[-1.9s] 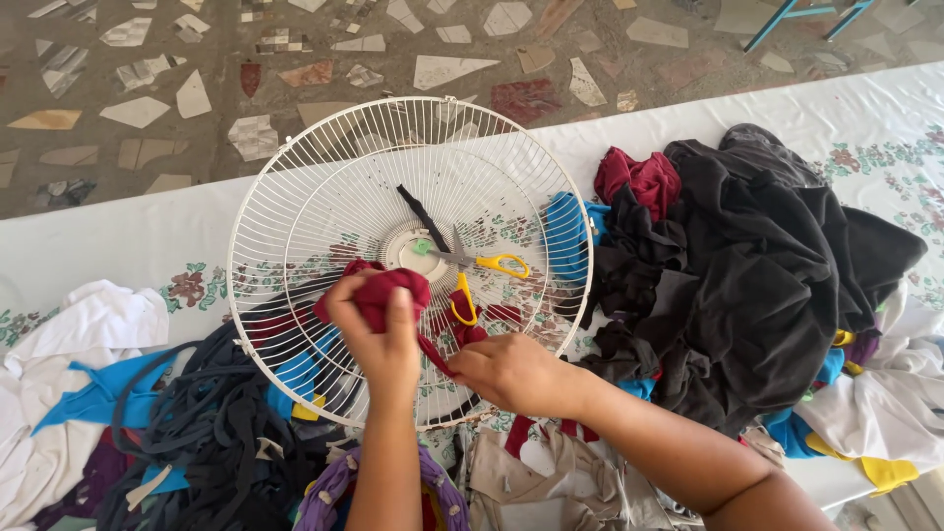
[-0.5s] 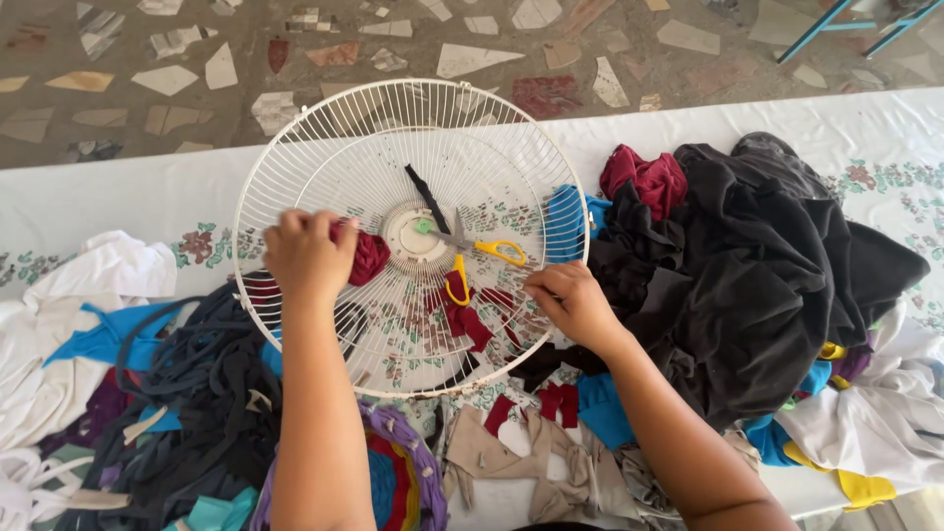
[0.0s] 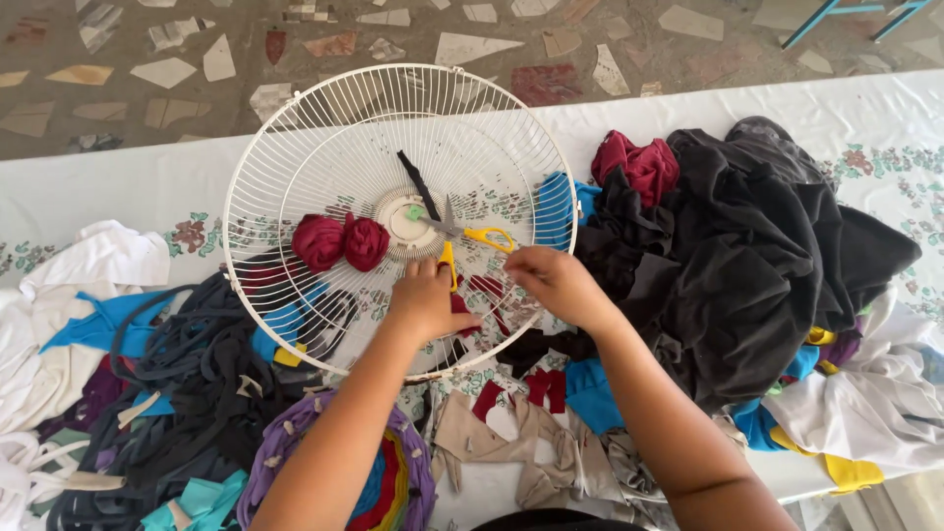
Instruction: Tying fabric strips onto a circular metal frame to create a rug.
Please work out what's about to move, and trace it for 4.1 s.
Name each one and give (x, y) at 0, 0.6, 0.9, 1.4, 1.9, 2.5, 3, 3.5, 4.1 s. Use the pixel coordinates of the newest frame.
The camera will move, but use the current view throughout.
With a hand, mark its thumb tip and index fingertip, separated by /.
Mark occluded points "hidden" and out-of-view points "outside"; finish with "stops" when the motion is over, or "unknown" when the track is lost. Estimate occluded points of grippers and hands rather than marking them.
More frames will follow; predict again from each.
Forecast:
wide black fabric strip: hidden hidden hidden hidden hidden (559, 376) (588, 327) (509, 301) (448, 291)
dark red fabric scraps: (460, 310) (440, 297) (451, 311) (449, 263) (469, 328) (491, 349) (476, 366) stops
left hand: (474, 324)/(441, 269) (438, 296)/(443, 277) (430, 314)/(447, 299) (436, 265)/(447, 244) (457, 335)/(473, 323) (483, 381)/(486, 362) (496, 384)/(499, 362) (485, 282)/(473, 280) (415, 255)/(417, 243)
right hand: (515, 276)/(509, 267) (559, 257)/(555, 252) (551, 309)/(551, 304) (497, 325)/(490, 280) (540, 300)/(542, 287) (557, 335)/(543, 321) (600, 280)/(604, 268) (497, 265)/(498, 236) (485, 313)/(478, 288)

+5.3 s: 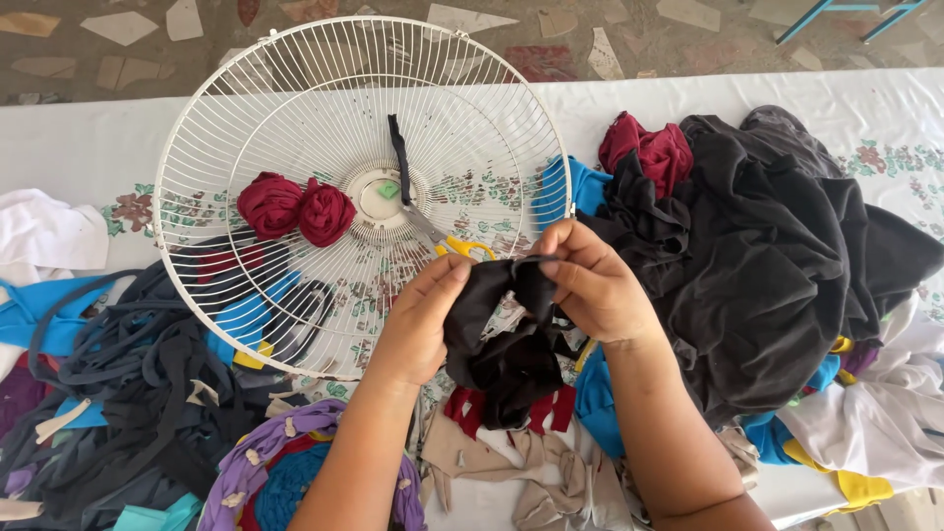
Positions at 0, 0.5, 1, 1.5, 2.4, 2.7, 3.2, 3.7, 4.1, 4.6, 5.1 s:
yellow-handled scissors: (447, 243) (447, 243) (447, 243) (447, 243) (447, 243) (447, 243) (408, 250) (514, 221) (508, 283) (522, 285) (523, 285)
wide black fabric strip: (494, 295) (515, 335) (515, 313) (514, 308) (450, 295) (444, 307) (450, 318) (462, 315) (443, 315) stops
left hand: (457, 267)/(475, 265) (513, 317)/(528, 311) (529, 320)/(526, 283) (527, 303)/(529, 290) (407, 249)/(416, 243) (407, 248)/(420, 230) (422, 259)/(428, 255) (450, 269)/(466, 237) (455, 275)/(439, 232) (460, 282)/(449, 238) (463, 289)/(456, 242)
right hand: (549, 268)/(548, 249) (542, 263)/(531, 245) (550, 276)/(547, 257) (547, 276)/(543, 270) (511, 267)/(510, 259) (467, 285)/(463, 266) (482, 275)/(465, 234) (553, 266)/(537, 218) (575, 330)/(545, 275) (578, 334)/(550, 279) (580, 331)/(549, 284)

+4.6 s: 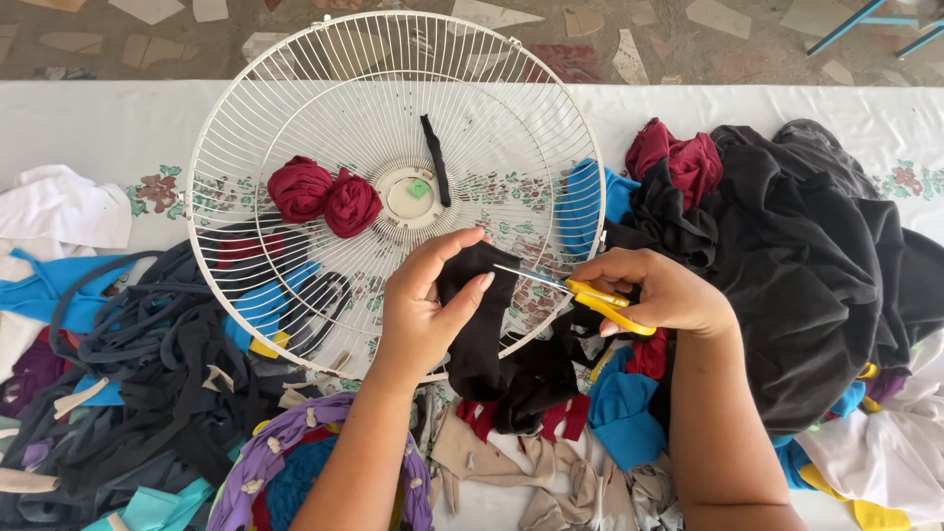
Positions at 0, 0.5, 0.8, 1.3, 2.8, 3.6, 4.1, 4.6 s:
yellow-handled scissors: (578, 292) (581, 293) (582, 286) (578, 291) (570, 307) (585, 282) (604, 251) (617, 272)
wide black fabric strip: (478, 314) (479, 318) (479, 318) (474, 320) (478, 337) (487, 325) (509, 316) (524, 320)
left hand: (488, 280)/(480, 235) (492, 288)/(488, 239) (495, 282)/(480, 238) (491, 282)/(481, 239) (494, 308)/(501, 260) (492, 287)/(490, 262) (518, 285)/(506, 270) (522, 301)/(523, 273)
right hand: (601, 339)/(574, 282) (603, 337)/(574, 287) (598, 322)/(579, 287) (595, 333)/(576, 291) (589, 345)/(566, 306) (593, 324)/(573, 277) (544, 298)/(558, 246) (541, 293)/(567, 256)

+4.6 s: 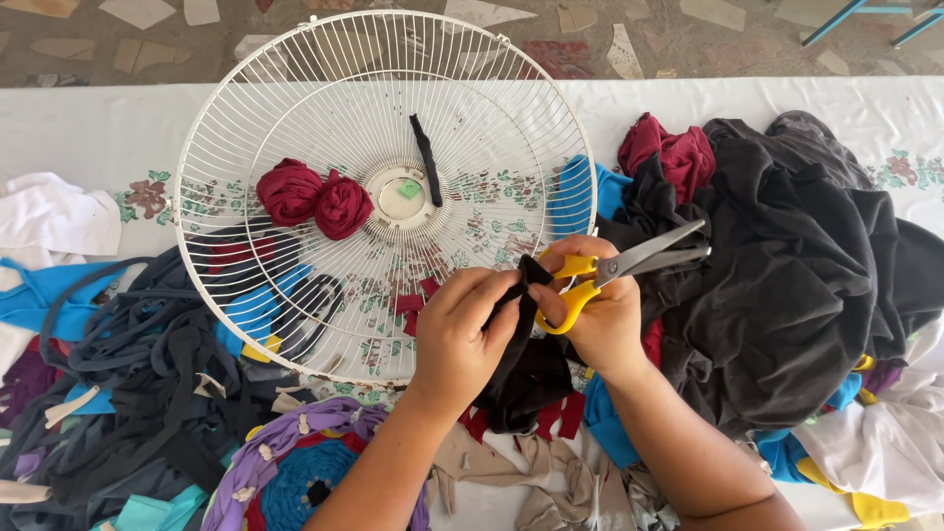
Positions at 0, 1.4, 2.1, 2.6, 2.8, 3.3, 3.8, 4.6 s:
yellow-handled scissors: (602, 273) (597, 279) (608, 253) (618, 261) (610, 258) (505, 305) (499, 301) (508, 298)
wide black fabric strip: (515, 322) (505, 327) (517, 315) (512, 311) (512, 311) (449, 318) (451, 324) (456, 327)
left hand: (512, 302)/(512, 275) (506, 292)/(508, 277) (528, 316)/(523, 289) (525, 305)/(526, 293) (527, 308)/(525, 292) (437, 262)/(441, 253) (446, 269)/(442, 258) (457, 274)/(454, 272)
right hand: (532, 294)/(557, 256) (524, 304)/(550, 269) (546, 303)/(560, 257) (544, 299)/(566, 254) (543, 292)/(563, 251) (491, 363)/(492, 282) (485, 360)/(495, 290) (498, 359)/(510, 291)

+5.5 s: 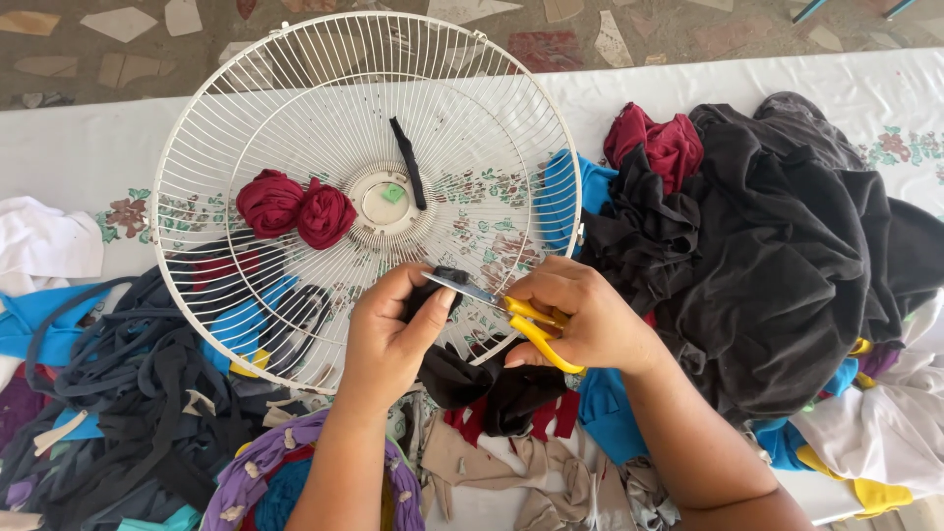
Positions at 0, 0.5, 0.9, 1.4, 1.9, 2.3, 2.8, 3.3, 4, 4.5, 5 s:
yellow-handled scissors: (509, 305) (514, 311) (521, 314) (526, 316) (522, 315) (522, 320) (520, 333) (512, 346) (508, 348) (497, 344) (543, 260)
wide black fabric strip: (440, 339) (438, 343) (437, 348) (435, 353) (433, 354) (432, 353) (429, 365) (431, 373) (430, 373) (440, 377) (454, 361)
left hand: (450, 294)/(447, 290) (449, 301)/(440, 307) (454, 313)/(456, 304) (442, 313)/(451, 305) (442, 314)/(446, 311) (444, 325)/(449, 328) (447, 333)/(450, 304) (458, 354)/(460, 326) (455, 356)/(461, 326) (464, 345)/(468, 324) (483, 330)/(491, 299)
right hand: (511, 368)/(511, 302) (511, 364)/(514, 305) (524, 367)/(521, 311) (534, 369)/(529, 316) (529, 367)/(523, 317) (532, 374)/(525, 323) (535, 388)/(518, 344) (541, 409)/(504, 357) (544, 408)/(500, 365) (521, 400)/(495, 365) (512, 315)/(508, 256)

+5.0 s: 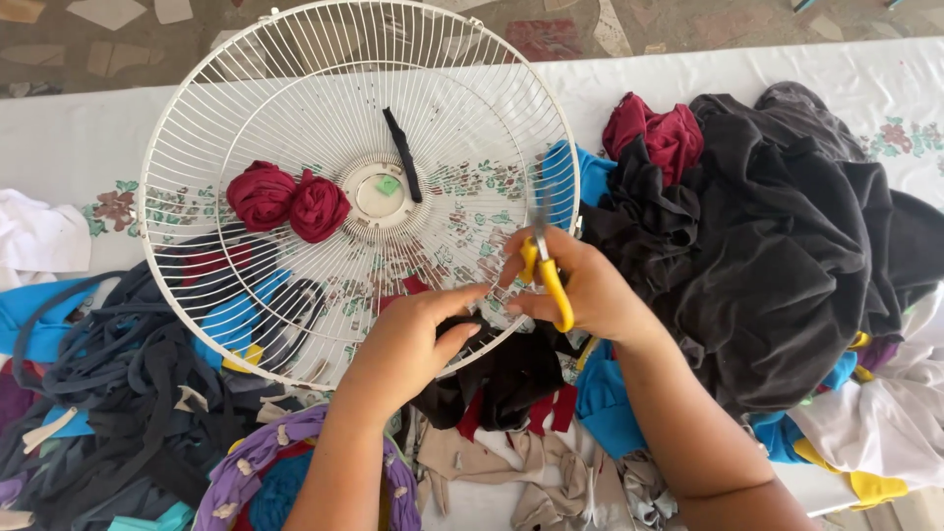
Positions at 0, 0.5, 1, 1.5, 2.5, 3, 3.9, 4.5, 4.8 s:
yellow-handled scissors: (543, 258) (541, 258) (562, 245) (566, 244) (635, 214) (588, 248) (602, 237) (567, 246) (606, 228)
wide black fabric strip: (453, 358) (468, 333) (478, 319) (489, 318) (518, 289) (497, 302) (514, 308) (422, 268) (499, 301)
left hand: (482, 328)/(491, 296) (482, 289)/(474, 281) (480, 280)/(474, 271) (486, 279)/(479, 272) (487, 297)/(481, 282) (499, 288)/(490, 255) (502, 298)/(510, 278) (339, 249)/(345, 240) (462, 278)/(466, 267)
right hand: (512, 312)/(508, 254) (505, 308)/(505, 253) (510, 307)/(515, 246) (511, 313)/(518, 249) (560, 254)/(586, 203) (524, 292)/(535, 240) (534, 290)/(554, 234) (525, 305)/(525, 257) (545, 296)/(554, 233)

